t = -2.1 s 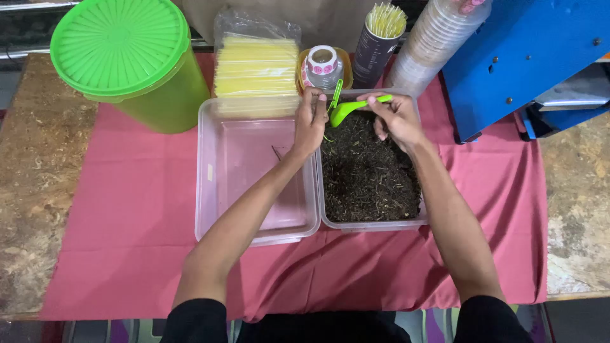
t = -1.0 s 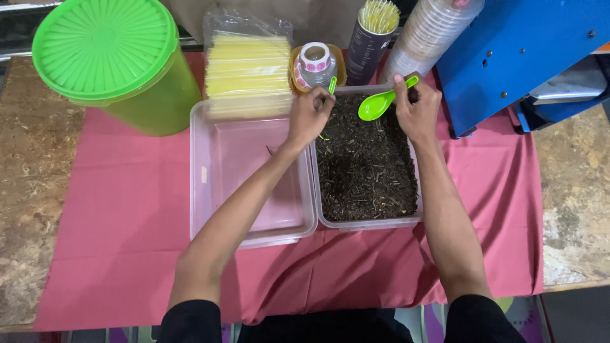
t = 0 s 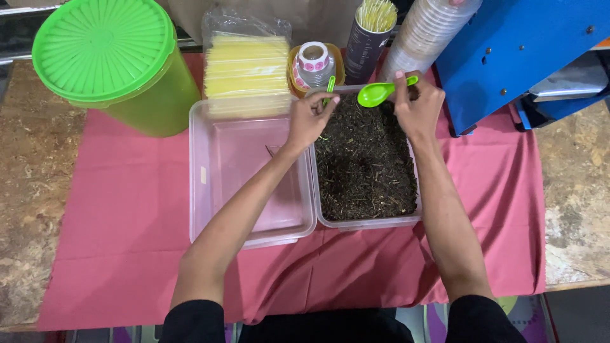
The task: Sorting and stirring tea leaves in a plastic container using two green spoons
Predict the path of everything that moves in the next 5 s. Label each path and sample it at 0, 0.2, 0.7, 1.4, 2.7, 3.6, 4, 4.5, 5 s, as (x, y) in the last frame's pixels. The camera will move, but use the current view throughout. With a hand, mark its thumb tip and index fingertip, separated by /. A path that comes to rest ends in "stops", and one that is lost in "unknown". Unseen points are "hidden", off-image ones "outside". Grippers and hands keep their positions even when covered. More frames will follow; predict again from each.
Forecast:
green plastic spoon: (383, 91) (365, 99) (396, 91) (384, 100) (393, 111) (385, 94) (395, 125) (387, 113) (382, 114)
left hand: (335, 101)/(336, 95) (326, 92)/(329, 91) (336, 104)/(339, 101) (336, 108)/(339, 104) (337, 110)/(340, 105) (340, 115)/(344, 107) (342, 117)/(345, 111) (342, 115)/(346, 109) (345, 116)/(350, 109)
right hand: (400, 74)/(398, 89) (384, 81)/(379, 96) (414, 70)/(415, 79) (392, 76)/(395, 92) (396, 82)/(401, 95) (392, 75)/(395, 85) (401, 88)/(406, 96) (401, 81)/(402, 95) (395, 85)/(396, 100)

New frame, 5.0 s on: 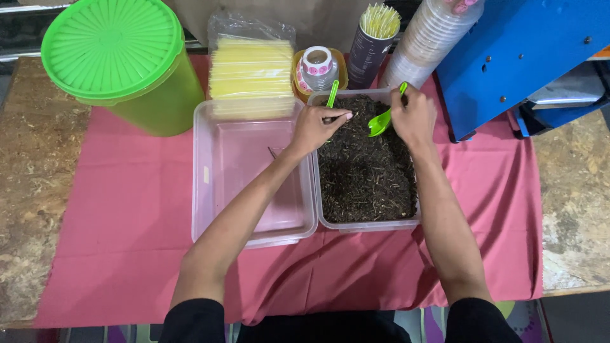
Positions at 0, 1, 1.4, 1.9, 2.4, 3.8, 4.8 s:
green plastic spoon: (384, 118) (383, 112) (373, 101) (389, 101) (381, 116) (381, 103) (375, 99)
left hand: (348, 119)/(353, 112) (345, 114)/(347, 111) (343, 112)/(345, 109) (342, 113)/(344, 110) (342, 115)/(343, 111) (339, 112)/(344, 103) (339, 111)/(344, 104)
right hand: (397, 90)/(398, 104) (399, 87)/(393, 101) (390, 82)/(383, 96) (406, 79)/(408, 93) (396, 91)/(392, 106) (399, 82)/(390, 95) (388, 84)/(384, 94)

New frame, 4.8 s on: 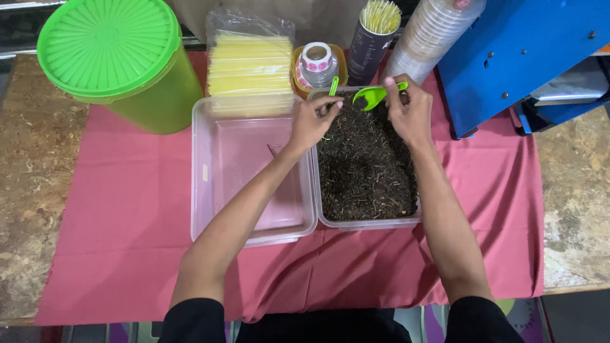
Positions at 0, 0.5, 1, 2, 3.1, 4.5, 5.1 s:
green plastic spoon: (376, 95) (359, 100) (343, 108) (357, 109) (367, 106) (369, 102) (372, 100)
left hand: (339, 107)/(344, 100) (317, 92)/(322, 87) (316, 91)/(321, 87) (333, 99)/(336, 95) (340, 110)/(345, 100) (339, 109)/(343, 103) (338, 114)/(345, 108)
right hand: (389, 80)/(385, 90) (373, 89)/(370, 97) (348, 100)/(347, 104) (374, 90)/(367, 98) (385, 82)/(377, 93) (389, 79)/(379, 91) (392, 79)/(382, 89)

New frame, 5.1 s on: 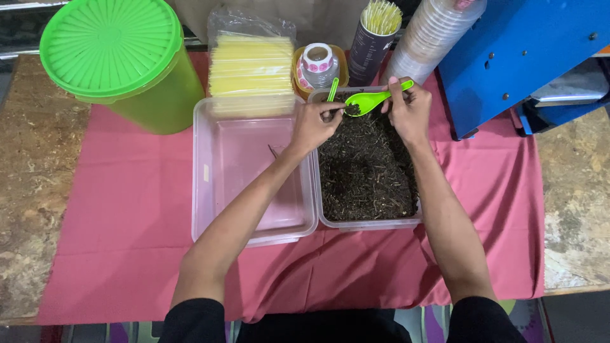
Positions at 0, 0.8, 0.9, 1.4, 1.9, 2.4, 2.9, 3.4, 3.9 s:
green plastic spoon: (373, 100) (374, 101) (374, 101) (376, 90) (376, 102) (365, 97) (332, 115) (318, 124) (327, 116)
left hand: (339, 114)/(345, 108) (342, 117)/(350, 111) (342, 115)/(350, 110) (343, 111)/(341, 111) (343, 111)/(344, 108) (339, 108)/(342, 105) (307, 129)/(303, 128) (284, 142)/(276, 146) (284, 134)/(279, 135)
right hand: (393, 79)/(383, 90) (394, 78)/(384, 90) (395, 78)/(384, 90) (382, 84)/(383, 90) (389, 82)/(388, 94) (385, 82)/(376, 93) (355, 97)/(342, 106) (340, 105)/(327, 114) (351, 97)/(338, 106)

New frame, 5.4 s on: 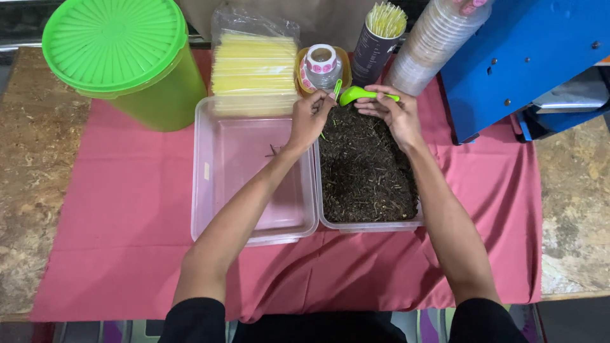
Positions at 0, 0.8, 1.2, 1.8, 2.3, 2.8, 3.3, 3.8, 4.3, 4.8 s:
green plastic spoon: (362, 93) (366, 130) (358, 156) (389, 94) (400, 95) (407, 95) (395, 95) (374, 104) stops
left hand: (334, 94)/(337, 103) (336, 99)/(338, 109) (337, 100)/(338, 109) (340, 104)/(336, 111) (350, 99)/(347, 108) (345, 101)/(346, 109) (349, 113)/(350, 110) (348, 117)/(355, 108) (342, 110)/(351, 101) (341, 109)/(351, 104)
right hand: (378, 94)/(365, 87) (388, 117)/(369, 117) (368, 136)/(359, 145) (402, 96)/(395, 88) (401, 83)/(406, 83) (410, 79)/(415, 88) (385, 91)/(391, 98) (379, 92)/(383, 99) stops

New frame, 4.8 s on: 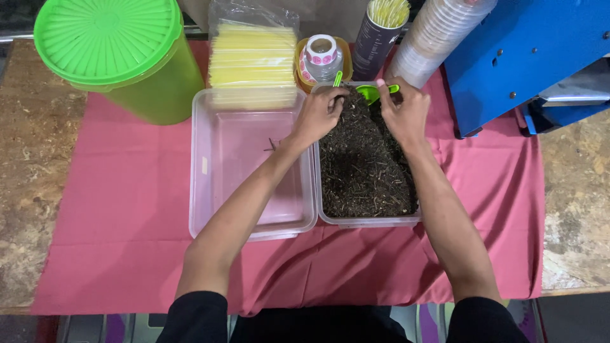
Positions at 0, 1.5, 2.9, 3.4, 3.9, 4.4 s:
left hand: (341, 102)/(351, 97) (351, 113)/(358, 98) (350, 110)/(355, 105) (344, 102)/(348, 95) stops

